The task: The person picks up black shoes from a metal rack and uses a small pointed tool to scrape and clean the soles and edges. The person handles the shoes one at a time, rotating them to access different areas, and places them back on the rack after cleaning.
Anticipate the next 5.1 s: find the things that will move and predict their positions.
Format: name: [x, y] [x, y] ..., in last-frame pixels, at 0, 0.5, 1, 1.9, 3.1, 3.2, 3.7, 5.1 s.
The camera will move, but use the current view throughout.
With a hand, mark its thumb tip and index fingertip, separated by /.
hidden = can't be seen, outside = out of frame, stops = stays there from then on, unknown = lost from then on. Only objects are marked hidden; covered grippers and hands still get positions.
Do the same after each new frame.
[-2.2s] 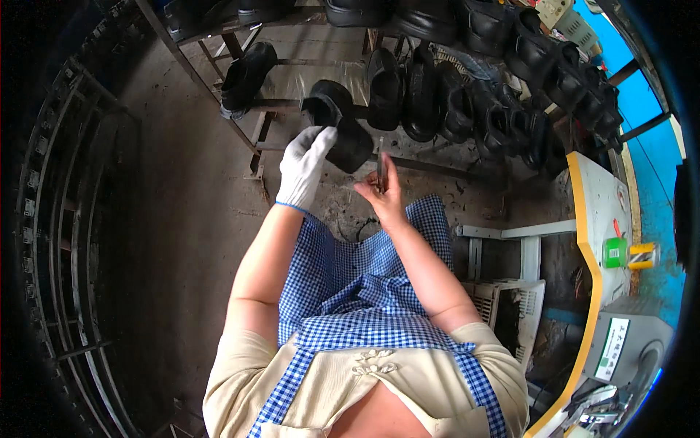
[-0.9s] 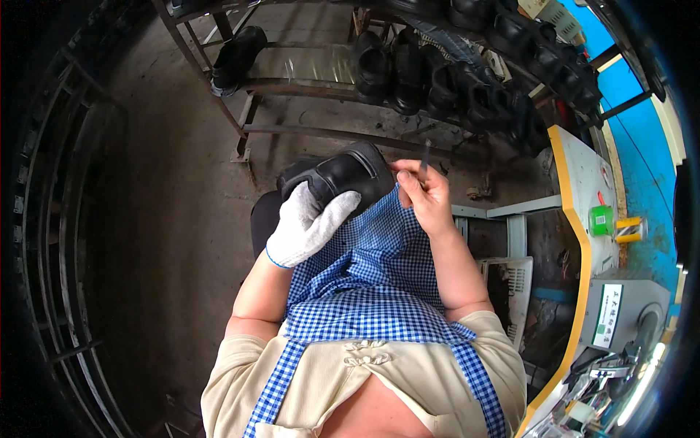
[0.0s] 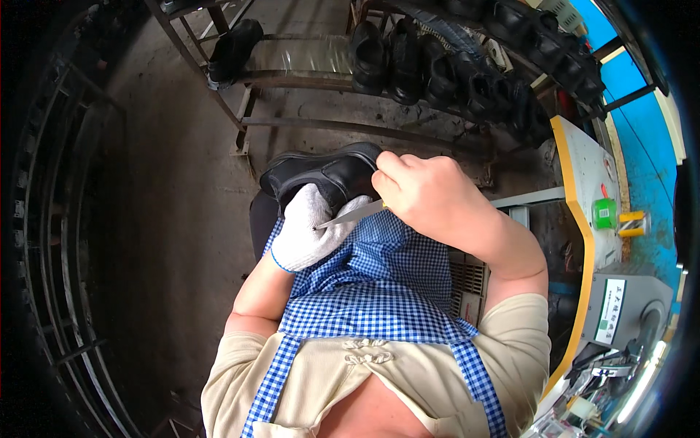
pointed metal scraping tool: [359, 214] [366, 219] [425, 190] [379, 178] hidden hidden hidden hidden
black leather shoe: [323, 175] [326, 183] [336, 174] [323, 163] [328, 155] [347, 174] [312, 196] [322, 61]
black leather shoe: hidden hidden hidden hidden hidden hidden [252, 51] [265, 63]
left hand: [357, 212]/[356, 187] [361, 207]/[363, 187] [340, 193]/[341, 168] [330, 184]/[325, 164] [344, 238]/[343, 207] [296, 176]/[262, 131] [309, 166]/[287, 136] [268, 94]/[263, 90]
right hand: [389, 190]/[390, 184] [383, 200]/[385, 182] [404, 203]/[412, 201] [400, 203]/[371, 173] [399, 205]/[367, 203] [388, 222]/[376, 219] [367, 250]/[353, 221] [350, 87]/[315, 91]

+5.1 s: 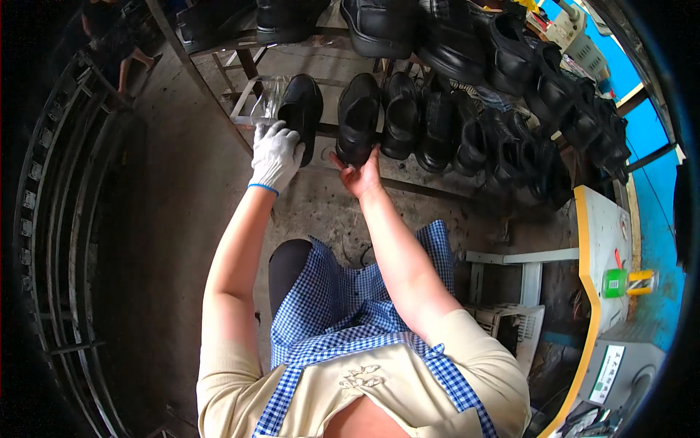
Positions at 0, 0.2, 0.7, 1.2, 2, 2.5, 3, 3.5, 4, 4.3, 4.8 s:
pointed metal scraping tool: hidden hidden [403, 206] hidden hidden hidden [367, 246] [381, 248] [382, 249] [364, 220] [324, 182]
black leather shoe: [300, 115] [298, 144] [340, 240] [341, 218] [344, 259] [340, 213] [300, 156] [324, 114] [316, 116] stops
black leather shoe: [215, 24] [215, 24] [215, 24] [215, 24] [215, 24] [215, 24] [215, 24] [215, 24] [224, 3] [213, 17] [226, 189]
left hand: [300, 143]/[295, 138] [298, 162]/[293, 157] [312, 220]/[319, 217] [385, 317]/[385, 305] [320, 246]/[274, 187] [317, 243]/[302, 216] [290, 184]/[280, 163] [302, 115]/[298, 109] [213, 18]/outside [213, 37]/[202, 30] [232, 229]/[223, 228]
right hand: [381, 142]/[346, 141] [373, 171]/[354, 174] [392, 226]/[385, 221] [408, 256]/[375, 251] [399, 266]/[368, 279] [384, 249]/[360, 269] [364, 258]/[362, 243] [383, 254]/[375, 248] [377, 253]/[385, 265] [361, 200]/[352, 191] [318, 185]/[300, 191]

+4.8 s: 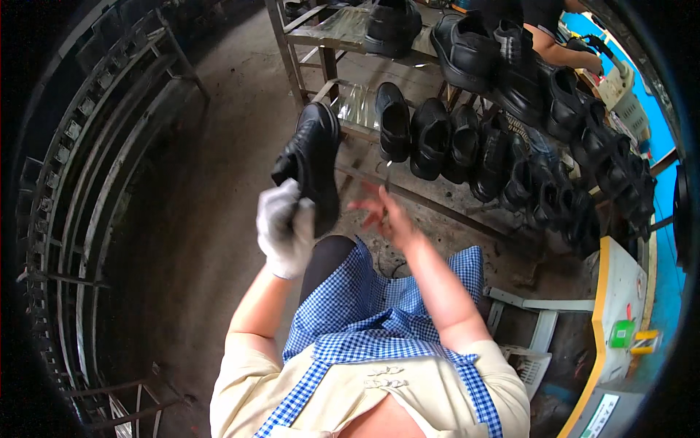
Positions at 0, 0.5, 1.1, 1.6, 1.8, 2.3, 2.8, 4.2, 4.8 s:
pointed metal scraping tool: [387, 186] hidden hidden hidden hidden hidden hidden [394, 290] [376, 298]
black leather shoe: [310, 164] [390, 242] [398, 273] [410, 281] [410, 278] [389, 257] [391, 255] [360, 259] [351, 264]
left hand: [304, 203]/[297, 199] [354, 235]/[328, 189] [373, 248]/[352, 218] [374, 251]/[370, 216] [374, 250]/[369, 217] [331, 214]/[337, 190] [333, 197]/[337, 190] [375, 294]/[383, 278] [377, 301]/[388, 286]
right hand: [382, 187]/[361, 190] [425, 274]/[395, 264] [431, 289]/[401, 286] [458, 308]/[427, 307] [458, 311]/[430, 298] [441, 275]/[411, 277] [431, 286]/[393, 300] [408, 279]/[402, 271] [399, 272]/[403, 272]

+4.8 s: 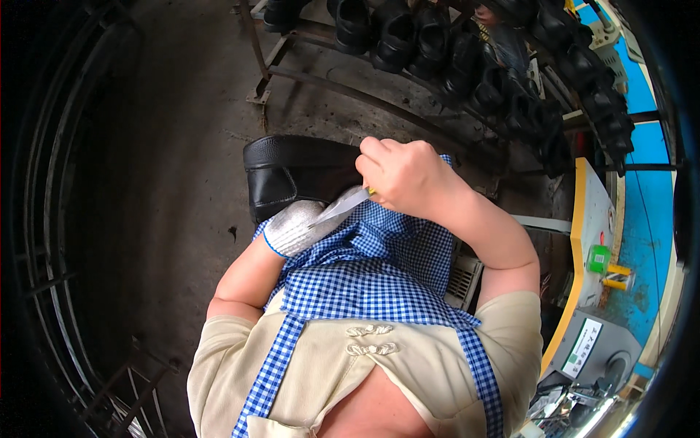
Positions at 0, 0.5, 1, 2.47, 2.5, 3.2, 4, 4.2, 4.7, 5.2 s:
pointed metal scraping tool: [345, 205] [443, 141] hidden hidden hidden hidden [301, 115] [289, 134] [250, 200] [211, 293]
black leather shoe: [306, 173] [342, 156] [315, 82] [179, 203] [174, 211] [190, 299] [221, 319] [236, 306] [225, 300] [178, 436]
wheeled metal shoe rack: [464, 61] [464, 61] [453, 57] [270, 114] [258, 119] [183, 188] [170, 166] [158, 191] stops
left hand: [345, 210]/[355, 191] [345, 143]/[322, 129] [299, 31]/[293, 47] [135, 169]/[152, 160] [134, 176]/[149, 167] [137, 312]/[147, 288] [206, 347]/[206, 337] [223, 345]/[220, 331] [279, 341]/[229, 348] [220, 433]/[205, 426]
right hand: [369, 171]/[374, 170] [434, 144]/[438, 145] [512, 152]/[505, 143] [401, 128]/[390, 124] [394, 131]/[383, 127] [303, 107]/[298, 107] [295, 114]/[290, 125] [276, 241]/[263, 230] [214, 233]/[208, 218] [229, 314]/[211, 306]

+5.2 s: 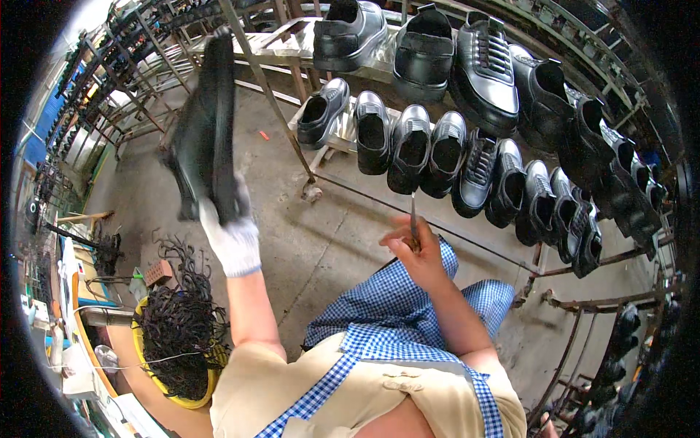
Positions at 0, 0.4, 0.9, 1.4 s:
black leather shoe: [208, 131] [271, 39] [276, 44] [276, 44]
black leather shoe: [323, 113] [323, 113] [323, 113] [337, 203]
left hand: [206, 200]/[208, 178] [271, 48]/[257, 55] [315, 134]/[306, 122] [314, 182]/[319, 182]
right hand: [389, 243]/[393, 220] [443, 276]/[441, 272] [444, 277]/[436, 279] [395, 271]/[392, 256]

